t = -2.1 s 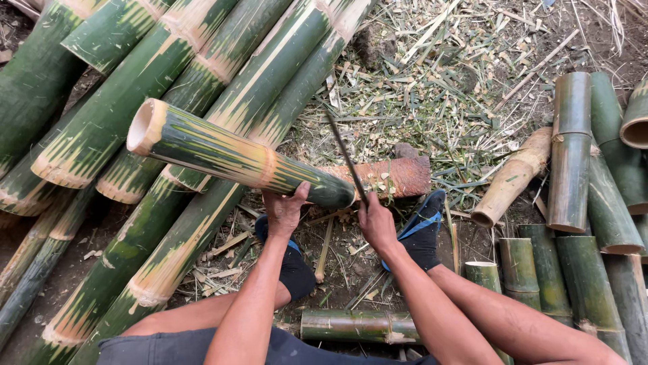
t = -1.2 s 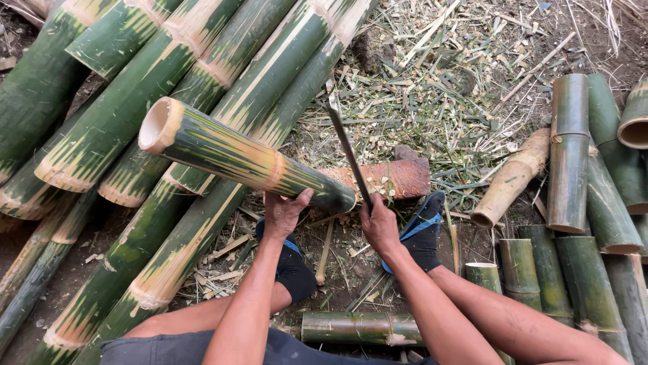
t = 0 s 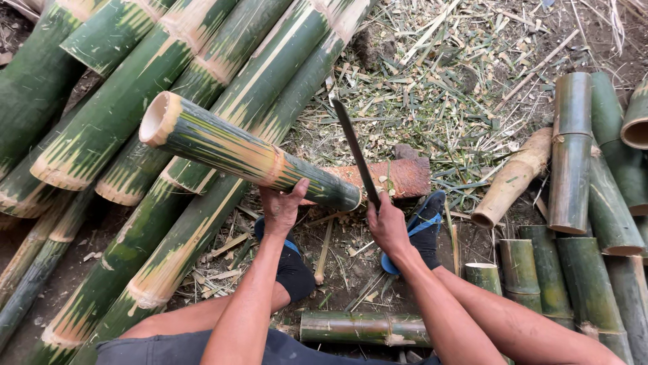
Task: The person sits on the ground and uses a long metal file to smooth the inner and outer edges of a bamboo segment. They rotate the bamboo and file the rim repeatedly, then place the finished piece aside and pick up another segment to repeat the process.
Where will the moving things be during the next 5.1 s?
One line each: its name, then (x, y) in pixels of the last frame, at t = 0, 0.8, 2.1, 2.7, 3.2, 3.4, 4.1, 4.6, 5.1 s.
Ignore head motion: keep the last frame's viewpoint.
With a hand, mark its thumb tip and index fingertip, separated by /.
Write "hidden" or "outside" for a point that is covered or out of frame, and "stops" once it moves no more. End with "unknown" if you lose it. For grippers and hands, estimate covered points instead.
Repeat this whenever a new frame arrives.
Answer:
striped green bamboo segment: (248, 154) (247, 152) (237, 155) (243, 154) (239, 157) (236, 155) (238, 152) (236, 159) (234, 161)
long metal blade with blue handle: (357, 157) (352, 182) (346, 172) (350, 170) (351, 176) (354, 180) (346, 151) (350, 145) (352, 150)
left hand: (305, 182)/(289, 165) (300, 188)/(291, 165) (307, 183)/(288, 170) (310, 189)/(293, 170) (304, 189)/(272, 165) (302, 185)/(276, 164) (305, 184)/(281, 167) (300, 190)/(286, 175) (299, 190)/(286, 176)
right hand: (372, 207)/(378, 207) (368, 215)/(373, 209) (361, 211)/(367, 207) (361, 205)/(367, 201) (364, 213)/(371, 209) (365, 217)/(373, 214) (361, 204)/(364, 206) (364, 200)/(369, 199) (365, 202)/(371, 201)

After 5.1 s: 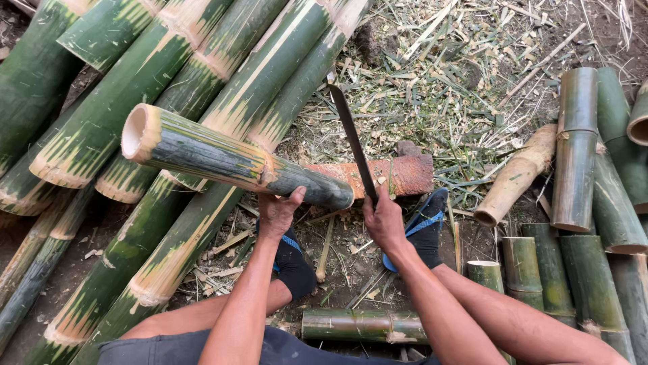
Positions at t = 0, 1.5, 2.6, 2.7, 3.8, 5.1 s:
long metal blade with blue handle: (355, 147) (345, 169) (355, 168) (354, 148) (345, 163) (355, 154)

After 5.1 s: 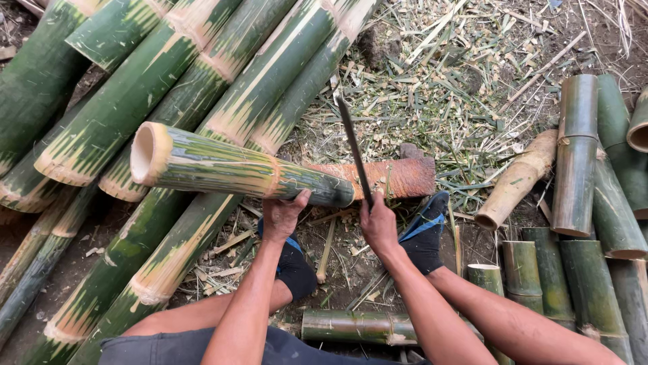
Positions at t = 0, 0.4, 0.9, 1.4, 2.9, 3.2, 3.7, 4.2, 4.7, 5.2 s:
striped green bamboo segment: (241, 168) (243, 163) (244, 166) (245, 169) (241, 170) (241, 177) (241, 171) (242, 170) (240, 166) (347, 149)
long metal blade with blue handle: (356, 157) (360, 177) (352, 165) (362, 168) (365, 151) (364, 169) (359, 164) (360, 164) (366, 187) (372, 202)
left hand: (308, 194)/(298, 181) (310, 187)/(288, 169) (315, 187)/(298, 173) (311, 188)/(289, 172) (310, 185)/(276, 172) (312, 187)/(285, 173) (310, 190)/(286, 173) (307, 188)/(289, 176) (301, 186)/(270, 166) (374, 176)/(359, 157)
right hand: (366, 203)/(370, 206) (369, 216)/(377, 212) (366, 206)/(369, 203) (369, 206)/(372, 203) (372, 205)/(379, 203) (371, 205)/(376, 198) (372, 204)/(378, 197) (373, 205)/(379, 198) (368, 219)/(373, 219) (366, 274)/(370, 229)

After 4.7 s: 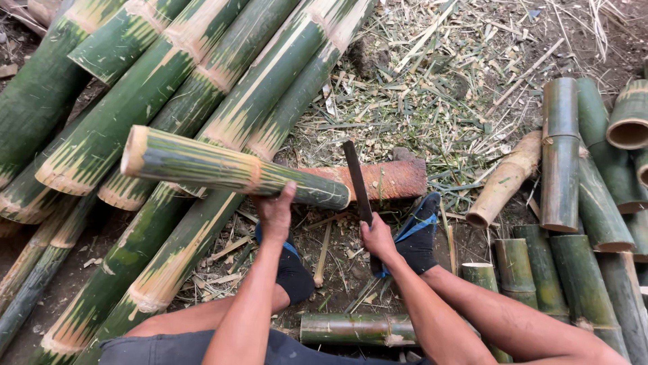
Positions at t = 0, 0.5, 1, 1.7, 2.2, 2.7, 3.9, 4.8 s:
striped green bamboo segment: (236, 170) (350, 158) (518, 187) outside outside stops
long metal blade with blue handle: (359, 190) (365, 203) (373, 220) (373, 220) (373, 220) (373, 220) (373, 220) (361, 196)
plain green bamboo segment: (360, 331) (360, 331) (360, 331) (360, 331) (360, 331) (360, 331) (341, 195) (302, 148)
left hand: (294, 187)/(265, 169) (365, 176)/(350, 158) (463, 218)/(455, 188) (491, 245)/(487, 226) (488, 253)/(485, 234) (426, 229)/(419, 208) (355, 246)/(341, 189) (323, 175)/(254, 122)
right hand: (362, 221)/(367, 221) (360, 272)/(364, 229) (452, 255)/(453, 232) outside (587, 250)/(592, 245) (403, 255)/(407, 241) (354, 219)/(349, 179) (366, 240)/(377, 236)

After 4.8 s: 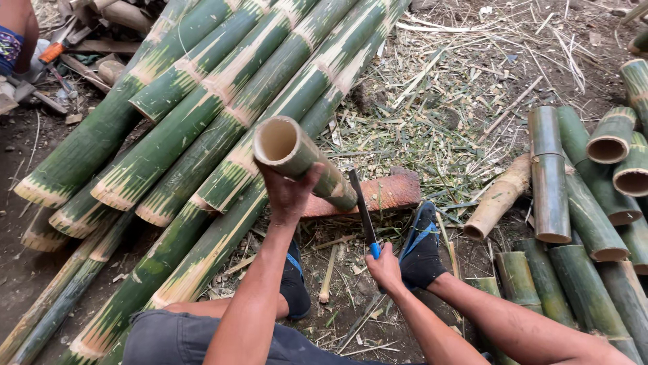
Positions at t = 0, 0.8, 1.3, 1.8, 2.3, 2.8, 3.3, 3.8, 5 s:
long metal blade with blue handle: (363, 213) (341, 170) (319, 158) (341, 196) (318, 158) (352, 177) (359, 190) (348, 174) (342, 169)
plain green bamboo segment: (307, 165) (301, 177) (290, 178) (296, 171) (305, 177) (303, 176) (303, 178) (295, 173) (299, 179)
left hand: (318, 169)/(266, 133) (313, 171)/(269, 138) (310, 164)/(268, 138) (312, 168)/(265, 135) (317, 168)/(266, 143) (315, 164)/(263, 137) (316, 167)/(255, 147) (307, 156)/(248, 144) (308, 181)/(266, 144)
right hand: (369, 255)/(380, 253) (359, 222)/(357, 238) (359, 231)/(359, 240) (361, 237)/(362, 241) (348, 237)/(350, 241) (361, 217)/(363, 230) (362, 221)/(365, 229) (359, 220)/(363, 235) (355, 227)/(363, 216)

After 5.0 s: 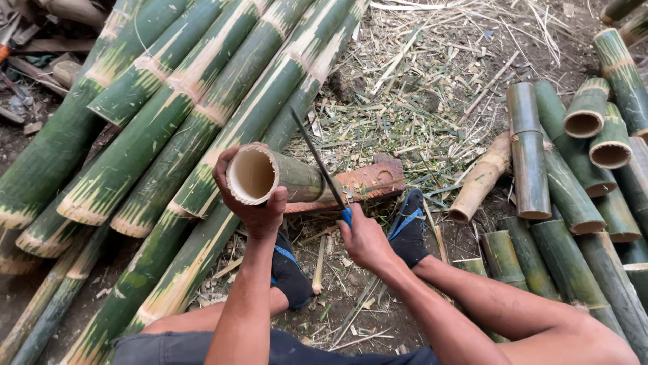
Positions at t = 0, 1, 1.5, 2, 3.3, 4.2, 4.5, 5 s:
long metal blade with blue handle: (321, 166) (316, 164) (354, 203) (322, 168) (344, 193) (315, 171) (356, 201) (350, 192)
left hand: (282, 189)/(235, 151) (285, 178)/(230, 154) (256, 178)/(197, 162) (276, 202)/(234, 159) (268, 191)/(221, 164) (242, 180)/(205, 160) (240, 192)/(206, 161) (261, 198)/(240, 153)
right hand: (339, 224)/(346, 213) (341, 227)/(348, 217) (360, 242)/(371, 242) (333, 218)/(342, 213) (345, 230)/(354, 226) (333, 230)/(342, 222) (355, 231)/(364, 228) (354, 230)/(363, 226)

